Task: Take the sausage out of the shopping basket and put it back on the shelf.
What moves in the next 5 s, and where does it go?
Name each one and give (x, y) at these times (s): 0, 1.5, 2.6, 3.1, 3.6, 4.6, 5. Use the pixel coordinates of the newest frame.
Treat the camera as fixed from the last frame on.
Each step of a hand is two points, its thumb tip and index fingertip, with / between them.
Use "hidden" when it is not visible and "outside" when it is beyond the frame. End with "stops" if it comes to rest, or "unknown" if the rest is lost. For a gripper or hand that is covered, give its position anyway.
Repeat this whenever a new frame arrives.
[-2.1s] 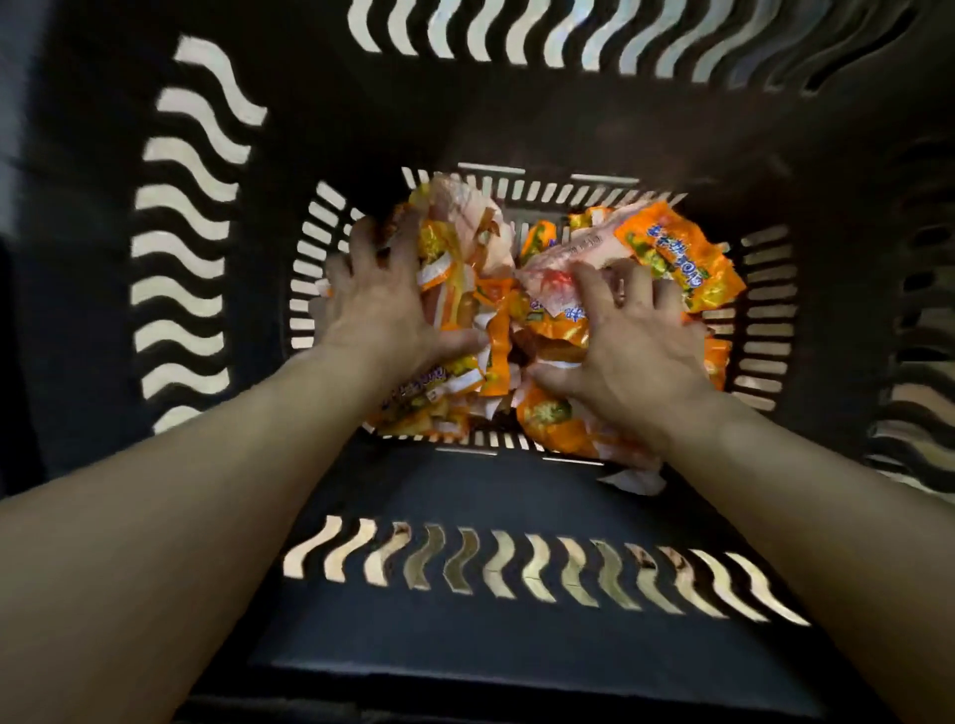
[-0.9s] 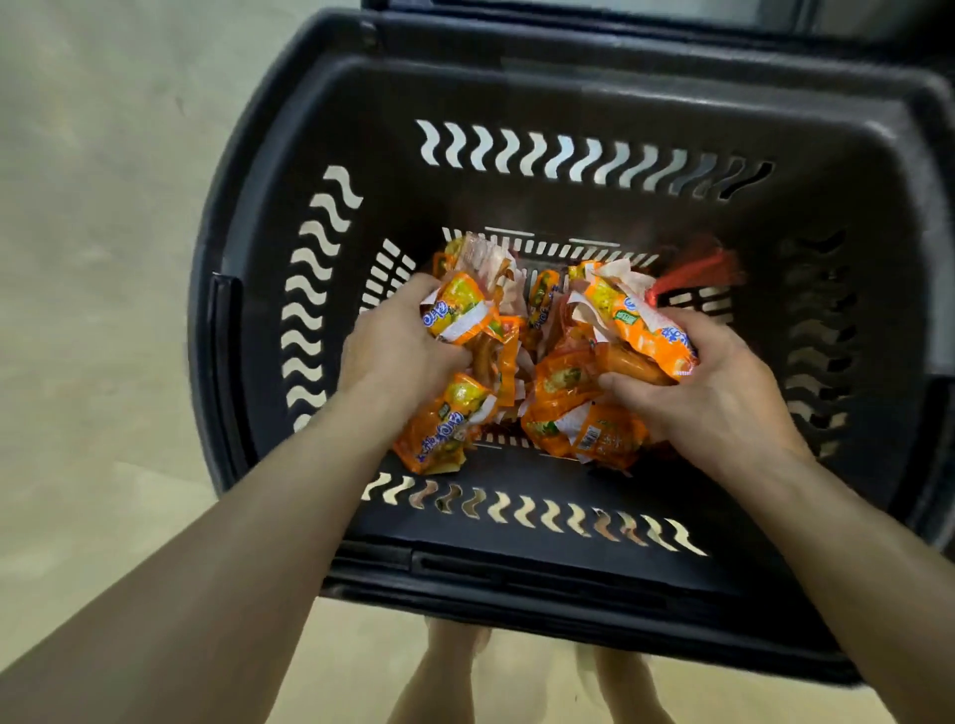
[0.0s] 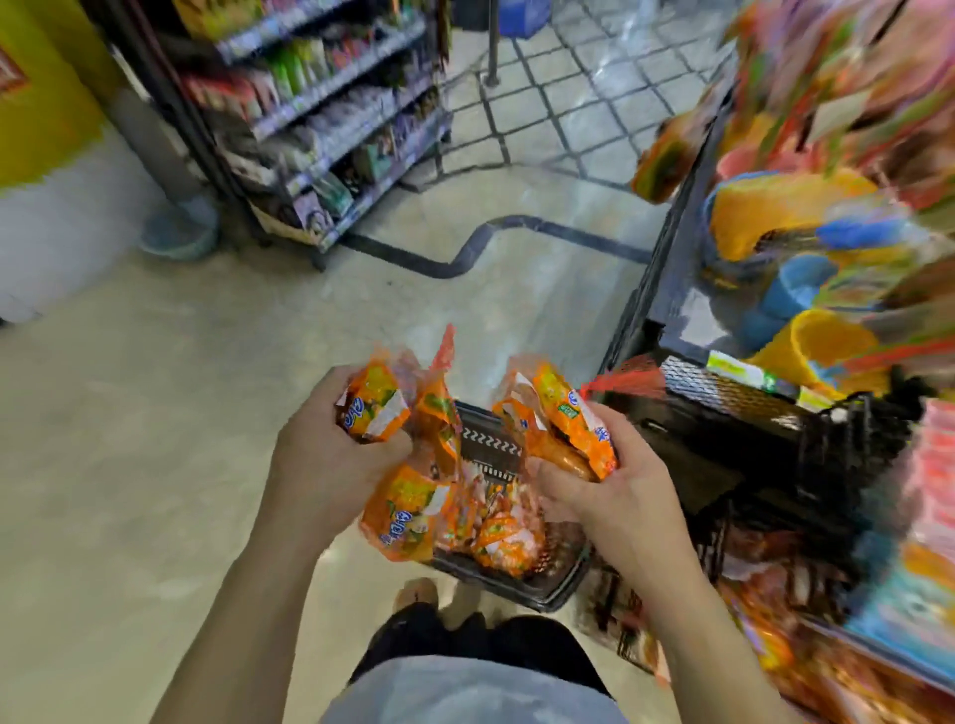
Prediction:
orange net bag of sausages: (406, 455) outside outside outside (847, 718) outside outside
orange net bag of sausages: (555, 421) outside outside outside outside outside outside
left hand: (405, 438)/(390, 384) outside outside unknown
right hand: (528, 473)/(561, 417) outside outside outside outside outside outside

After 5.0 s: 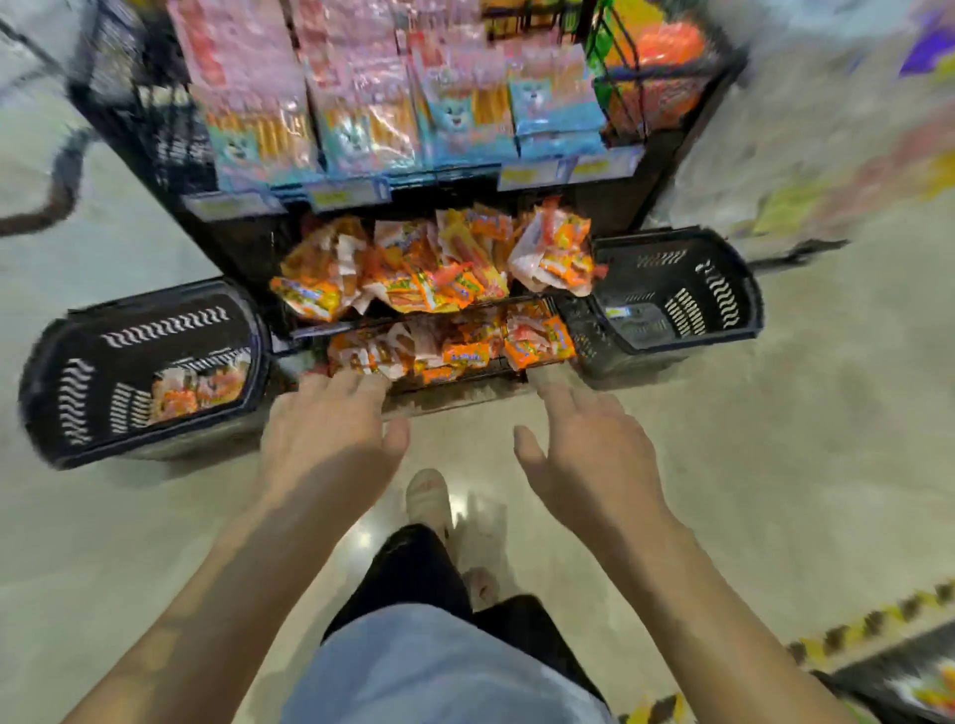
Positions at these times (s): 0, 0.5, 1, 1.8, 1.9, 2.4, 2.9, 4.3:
orange net bag of sausages: (175, 397) (175, 397) (175, 397) (175, 397) (175, 397) (175, 397) (175, 397) (184, 419)
orange net bag of sausages: (221, 387) (221, 387) (221, 387) (221, 387) (221, 387) (221, 387) (221, 387) (235, 401)
left hand: (404, 404)/(382, 374) (83, 443)/(62, 400) outside outside outside outside (57, 352)/(54, 353) (188, 412)/(172, 411)
right hand: (519, 422)/(539, 386) (314, 461)/(369, 426) outside outside outside outside (95, 339)/(121, 328) (219, 406)/(240, 377)

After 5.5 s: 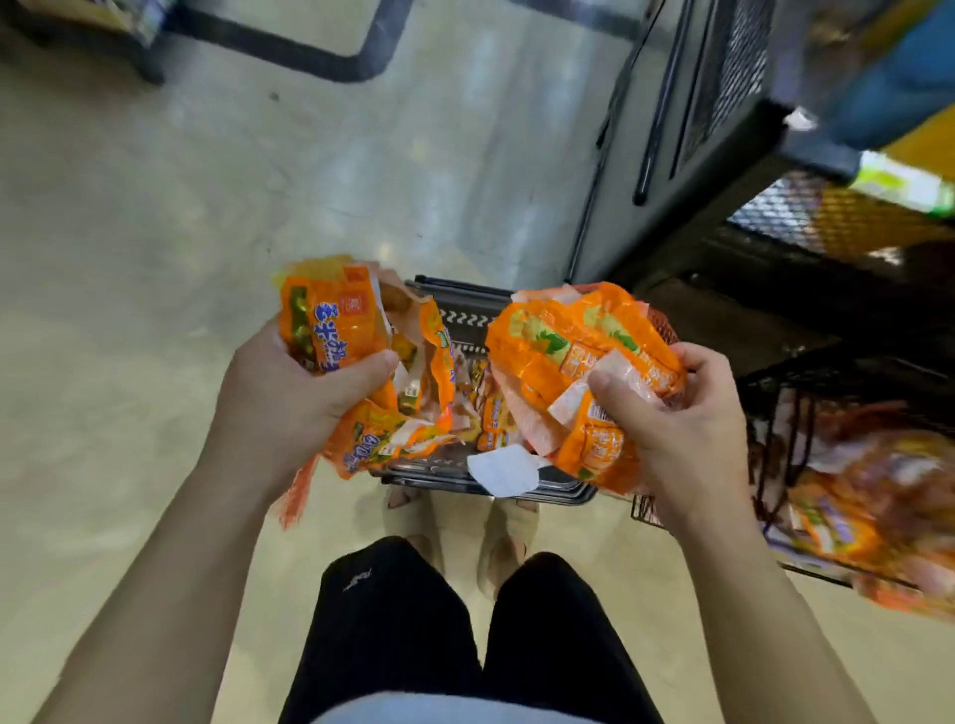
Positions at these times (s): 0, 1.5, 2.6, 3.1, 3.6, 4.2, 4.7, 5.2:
orange net bag of sausages: (366, 370) hidden (782, 687) (760, 578) (746, 507) (738, 510) (819, 637) (819, 637)
orange net bag of sausages: (582, 381) hidden outside (853, 620) (822, 538) (817, 538) (910, 671) (910, 671)

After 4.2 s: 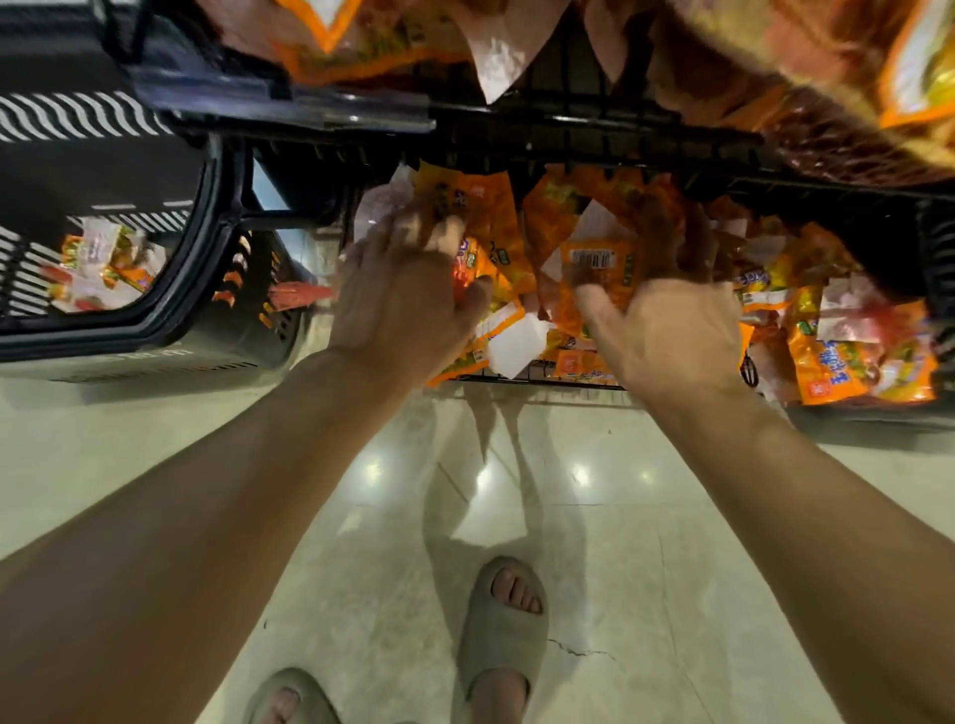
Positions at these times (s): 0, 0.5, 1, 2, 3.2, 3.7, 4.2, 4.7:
orange net bag of sausages: (463, 269) (247, 298) (247, 298) hidden hidden hidden hidden hidden
orange net bag of sausages: (604, 261) (657, 291) (657, 291) hidden hidden hidden hidden hidden
orange net bag of sausages: (180, 270) (180, 270) (180, 270) (180, 270) (180, 270) (180, 270) (180, 270) (179, 292)
left hand: (486, 279)/(451, 229) outside/(30, 550) unknown
right hand: (587, 275)/(636, 343) outside/(522, 631) unknown

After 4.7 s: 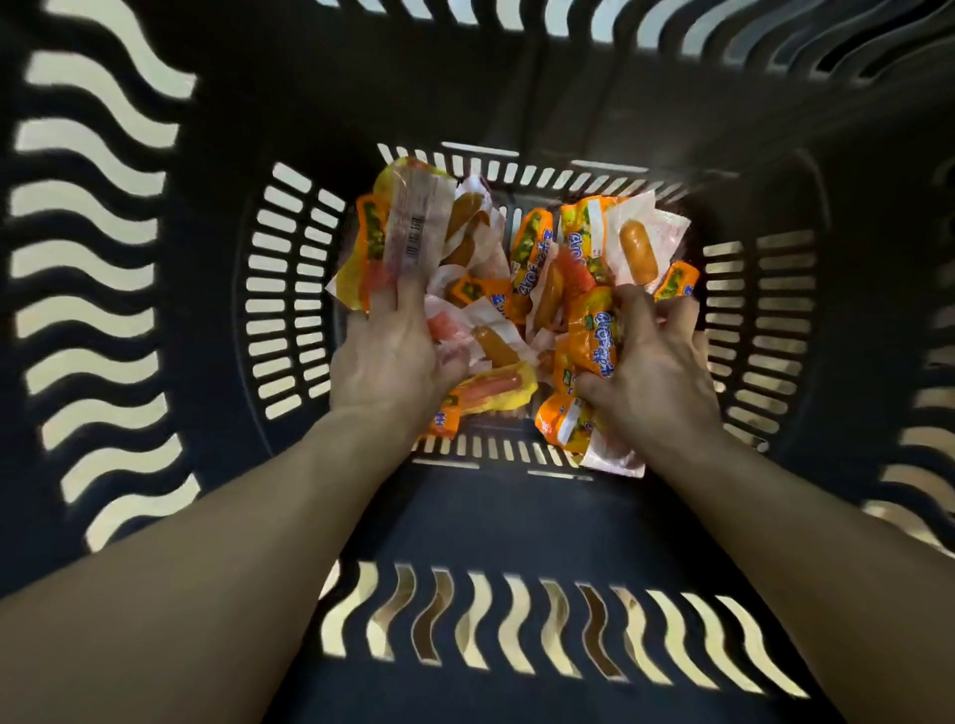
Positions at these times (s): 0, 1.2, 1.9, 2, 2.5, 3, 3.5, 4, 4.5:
yellow and orange bag of sausages: (455, 346) (394, 425) hidden hidden hidden hidden hidden hidden hidden
orange net bag of sausages: (594, 366) (647, 454) hidden hidden hidden hidden hidden hidden hidden
left hand: (470, 347)/(419, 249) (333, 289)/(344, 288) unknown
right hand: (577, 374)/(624, 284) (626, 406)/(697, 262) unknown

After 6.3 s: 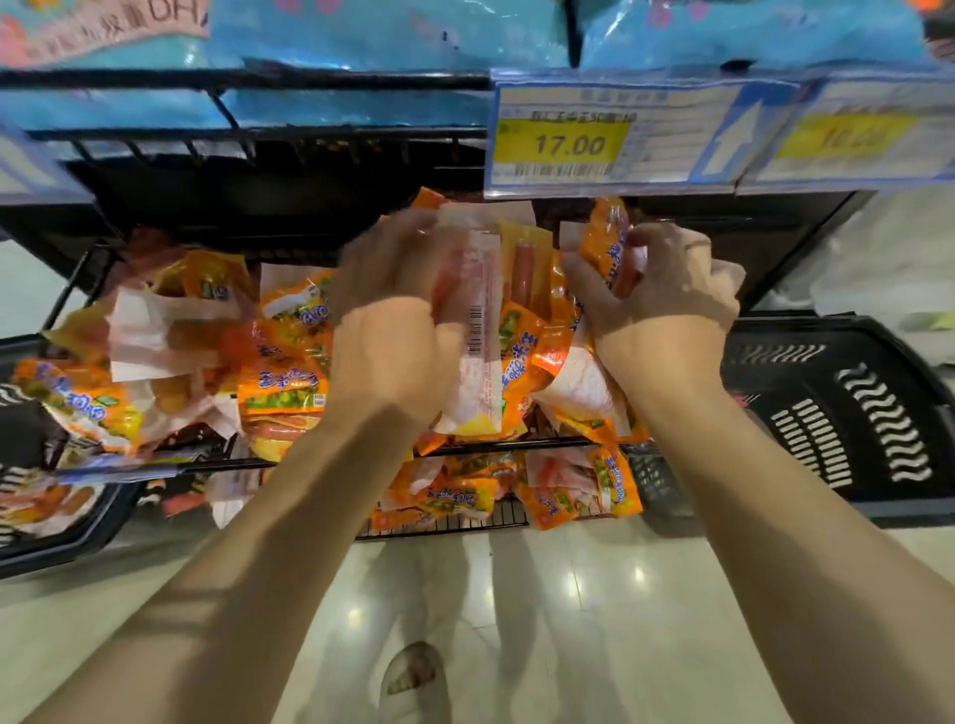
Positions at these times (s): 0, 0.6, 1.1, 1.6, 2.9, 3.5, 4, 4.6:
yellow and orange bag of sausages: (477, 328) (470, 315) (468, 312) (425, 322) (425, 322) (425, 322) hidden hidden
orange net bag of sausages: (600, 328) (601, 307) (595, 317) (624, 338) (624, 338) (624, 338) hidden hidden
left hand: (449, 289)/(433, 311) (484, 288)/(464, 243) (478, 299)/(462, 250) (450, 715)/(375, 652) unknown
right hand: (572, 250)/(635, 236) (558, 272)/(607, 205) (561, 268)/(590, 233) (809, 668)/(849, 557) unknown

